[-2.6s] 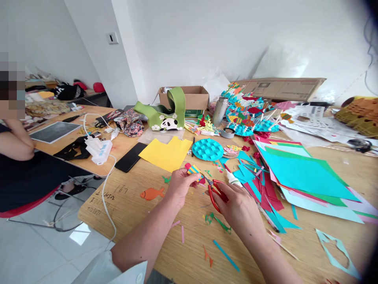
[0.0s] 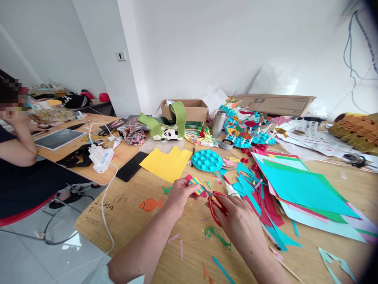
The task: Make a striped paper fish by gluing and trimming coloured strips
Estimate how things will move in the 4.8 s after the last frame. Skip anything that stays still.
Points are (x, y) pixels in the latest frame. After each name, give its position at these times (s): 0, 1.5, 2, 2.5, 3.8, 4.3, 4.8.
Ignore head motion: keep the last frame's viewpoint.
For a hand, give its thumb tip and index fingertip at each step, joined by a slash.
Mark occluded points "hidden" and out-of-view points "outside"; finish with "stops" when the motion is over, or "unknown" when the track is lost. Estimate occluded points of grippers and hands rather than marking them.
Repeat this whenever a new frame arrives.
red-handled scissors: (213, 200) (230, 114) (222, 170) (215, 196) (213, 198) stops
right hand: (213, 201)/(215, 202) (226, 108)/(235, 121) (213, 166)/(220, 175) (213, 199)/(214, 198) (212, 201)/(214, 199) stops

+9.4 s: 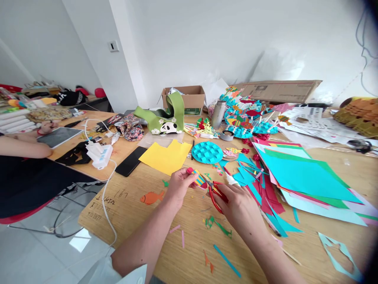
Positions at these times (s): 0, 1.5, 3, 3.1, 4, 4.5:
red-handled scissors: (214, 190) (213, 191) (213, 190) (213, 190) (225, 193) (216, 195)
striped paper fish: (198, 178) (198, 179) (198, 179) (198, 179) (205, 186) (204, 186)
left hand: (201, 175)/(197, 176) (201, 175)/(197, 179) (201, 175)/(198, 179) (201, 175)/(198, 179) (208, 181)/(205, 184) (207, 181)/(203, 185)
right hand: (213, 191)/(216, 194) (212, 190)/(215, 192) (212, 190)/(215, 191) (212, 189)/(215, 191) (216, 188)/(220, 190) (221, 195)/(218, 199)

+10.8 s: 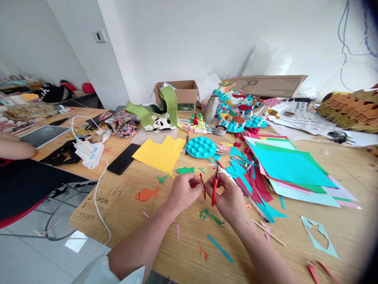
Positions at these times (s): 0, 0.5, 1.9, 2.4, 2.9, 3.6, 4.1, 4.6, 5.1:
red-handled scissors: (215, 185) (214, 186) (213, 187) (213, 187) (214, 186) (223, 182) (221, 183) (211, 186) (206, 190)
striped paper fish: (204, 187) (203, 187) (203, 188) (204, 188) (203, 188) (203, 187) (201, 188) (191, 173) (186, 169)
left hand: (200, 186)/(201, 187) (200, 185)/(200, 187) (199, 185)/(200, 187) (199, 186)/(200, 187) (200, 185)/(201, 187) (199, 179)/(198, 173) (204, 185)/(201, 183) (192, 169)/(188, 171) (187, 165)/(182, 167)

